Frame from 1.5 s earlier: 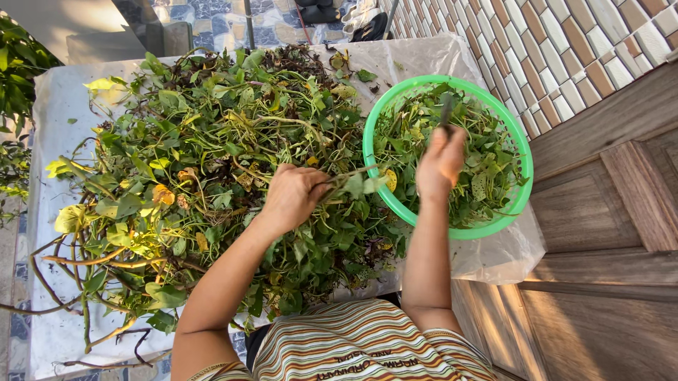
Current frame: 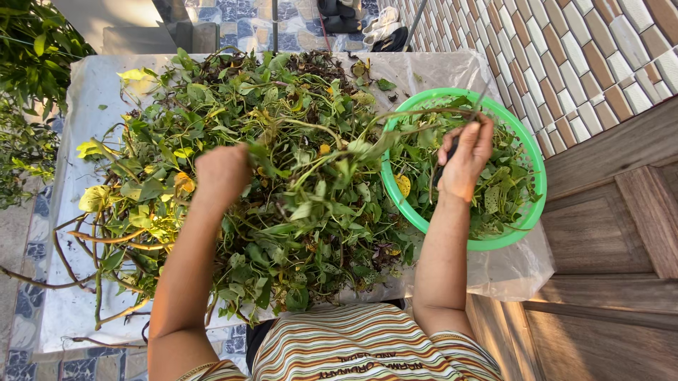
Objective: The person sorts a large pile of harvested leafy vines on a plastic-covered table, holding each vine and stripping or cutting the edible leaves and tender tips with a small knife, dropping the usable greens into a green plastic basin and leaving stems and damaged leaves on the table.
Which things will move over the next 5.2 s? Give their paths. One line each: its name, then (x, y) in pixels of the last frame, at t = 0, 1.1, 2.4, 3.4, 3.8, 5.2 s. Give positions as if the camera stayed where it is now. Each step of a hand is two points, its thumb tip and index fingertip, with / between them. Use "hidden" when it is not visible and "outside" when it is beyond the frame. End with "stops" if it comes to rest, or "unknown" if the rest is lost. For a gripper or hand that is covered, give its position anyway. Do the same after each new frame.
small dark-handled knife: (466, 125) (417, 133) (379, 175) (364, 164) (391, 147) (381, 169)
leafy vine with a brownish stem: (366, 138) (343, 128) (319, 158) (334, 176) (369, 176) (354, 173)
left hand: (245, 164)/(242, 159) (285, 142)/(281, 105) (282, 126)/(290, 125) (320, 169)/(329, 172) (348, 178)/(349, 171) (339, 180)/(339, 159)
right hand: (475, 123)/(467, 116) (431, 135)/(412, 125) (384, 183)/(369, 181) (363, 173)/(354, 158) (395, 151)/(400, 143) (384, 176)/(373, 164)

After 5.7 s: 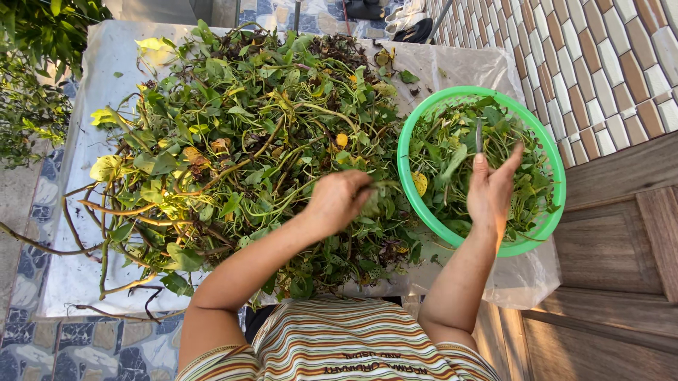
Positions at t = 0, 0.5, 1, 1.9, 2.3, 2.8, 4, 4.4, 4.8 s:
small dark-handled knife: (479, 143) (446, 147) (381, 169) (369, 165) (362, 187) (368, 201) (352, 177) (352, 175) (344, 176)
leafy vine with a brownish stem: (379, 193) (424, 154) hidden hidden hidden hidden hidden hidden hidden
thin green leafy vine: hidden (341, 147) (299, 119) (323, 144) (328, 159) (316, 180) (327, 170) (328, 160) (337, 165)
left hand: (370, 192)/(370, 185) (349, 160)/(347, 143) (280, 121)/(275, 118) (294, 145)/(298, 139) (298, 156)/(302, 149) (293, 172)/(300, 162) (330, 183)/(338, 173) (322, 165)/(320, 158) (337, 180)/(341, 157)
right hand: (478, 154)/(510, 142) (445, 155)/(450, 143) (381, 179)/(389, 149) (374, 181)/(392, 137) (370, 199)/(385, 150) (383, 209)/(357, 191) (361, 192)/(361, 159) (369, 182)/(387, 145) (356, 185)/(360, 155)

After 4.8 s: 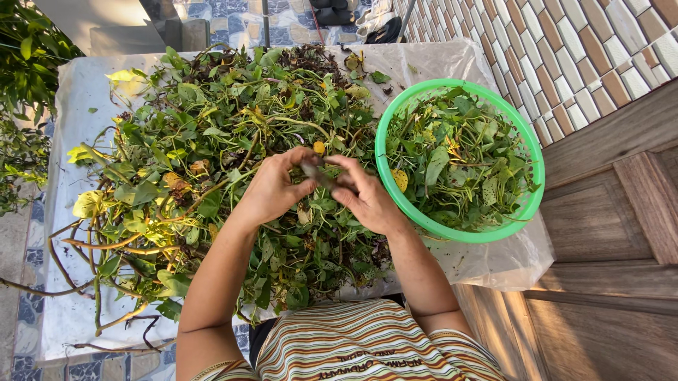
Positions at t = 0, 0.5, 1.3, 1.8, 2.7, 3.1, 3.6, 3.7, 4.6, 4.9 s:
small dark-handled knife: (323, 179) (365, 165) (386, 154) (433, 138) (446, 113) (369, 155) (371, 156) (381, 153) (345, 191) (434, 155)
thin green leafy vine: (315, 169) (321, 160) (350, 175) (345, 178) (331, 157) (344, 160) (335, 167) (339, 172) (331, 201) (313, 195)
left hand: (316, 184)/(317, 161) (290, 165)/(289, 157) (326, 186)/(327, 183) (324, 171)/(321, 167) (310, 166)/(309, 152) (323, 171)/(323, 159) (311, 190)/(305, 170) (320, 199)/(321, 190) (321, 218)/(328, 207) (305, 197)/(308, 189)
right hand: (336, 186)/(336, 157) (367, 174)/(357, 160) (391, 162)/(397, 154) (436, 148)/(477, 119) (426, 132)/(463, 98) (373, 173)/(367, 141) (372, 167)/(381, 145) (380, 167)/(389, 145) (356, 200)/(355, 185) (435, 167)/(477, 142)

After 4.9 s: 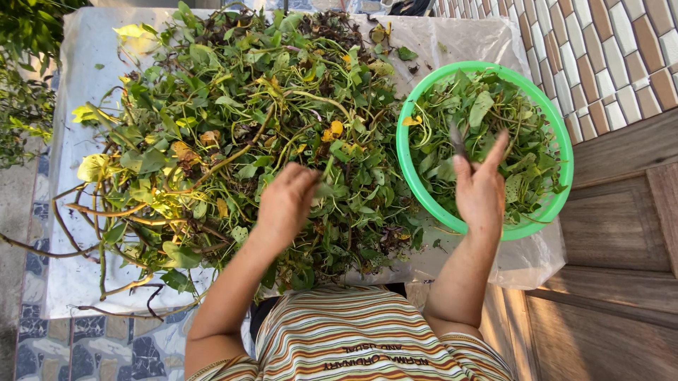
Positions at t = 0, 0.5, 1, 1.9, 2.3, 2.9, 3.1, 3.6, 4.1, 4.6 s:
small dark-handled knife: (459, 146) (439, 150) (396, 168) (361, 174) (346, 166) (333, 175) (331, 173) (347, 175) (351, 175) (349, 183)
thin green leafy vine: (327, 178) (419, 153) hidden hidden hidden hidden hidden hidden hidden hidden
long branching vine with sparse leaves: hidden hidden hidden hidden (302, 162) (292, 178) (295, 188) (290, 147) (278, 85) (289, 149)
left hand: (319, 179)/(322, 171) (350, 166)/(352, 150) (325, 158)/(321, 152) (320, 164)/(321, 145) (304, 168)/(301, 154) (296, 186)/(294, 169) (288, 175)/(278, 163) (304, 116)/(300, 111) (295, 27)/(295, 10) (269, 169)/(264, 157)
right hand: (458, 158)/(507, 135) (432, 155)/(440, 143) (395, 177)/(417, 144) (361, 188)/(364, 162) (346, 174)/(351, 146) (336, 182)/(344, 167) (337, 182)/(344, 165) (345, 184)/(341, 166) (358, 190)/(354, 170) (346, 192)/(344, 172)

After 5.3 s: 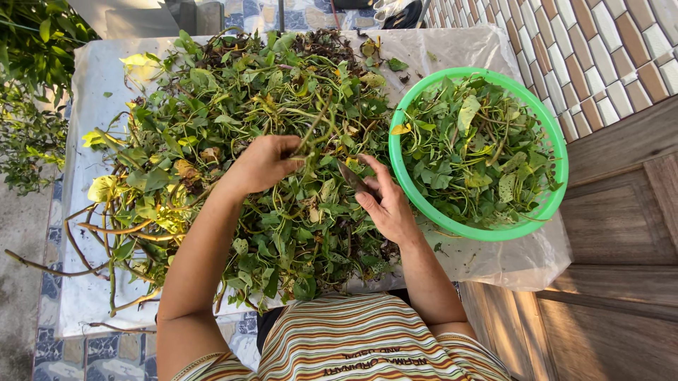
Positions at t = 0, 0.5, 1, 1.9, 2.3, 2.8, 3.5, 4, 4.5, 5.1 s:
small dark-handled knife: (357, 181) (372, 163) (378, 163) (354, 173) (410, 154) (374, 175) (340, 199) (344, 197) (353, 197) (357, 182)
long branching vine with sparse leaves: (308, 143) (320, 159) (329, 163) (335, 181) (340, 184) (341, 186) (324, 197) (318, 203) (329, 192) (348, 189)
left hand: (302, 166)/(301, 160) (299, 156)/(308, 157) (310, 170)/(317, 171) (335, 182)/(344, 179) (339, 182)/(347, 181) (321, 176)/(332, 177) (322, 188)/(331, 185) (325, 200)/(335, 199) (324, 203)/(328, 194) (340, 201)/(334, 204)
right hand: (357, 194)/(364, 156) (374, 175)/(375, 158) (382, 174)/(388, 155) (357, 186)/(359, 169) (398, 171)/(408, 140) (382, 180)/(382, 167) (348, 208)/(347, 169) (349, 206)/(356, 181) (361, 204)/(361, 174) (364, 190)/(372, 175)

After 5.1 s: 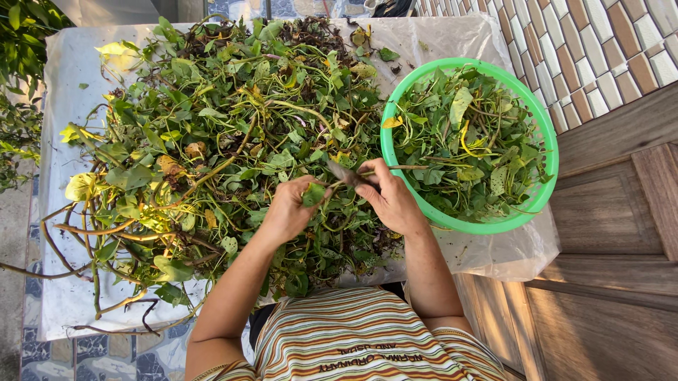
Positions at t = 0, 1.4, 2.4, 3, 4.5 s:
small dark-handled knife: (349, 176) (507, 162) (477, 128) (405, 158) (382, 179)
thick curved yellow-green vine: (300, 108) (300, 108) (300, 108) (306, 119) (305, 172)
left hand: (331, 195)/(325, 198) (429, 160)/(450, 134) (407, 195)/(399, 190) (323, 142)/(318, 132) (250, 114)/(253, 112)
right hand: (356, 184)/(363, 168) (505, 175)/(544, 164) (463, 167)/(485, 113) (403, 171)/(405, 143) (365, 177)/(370, 181)

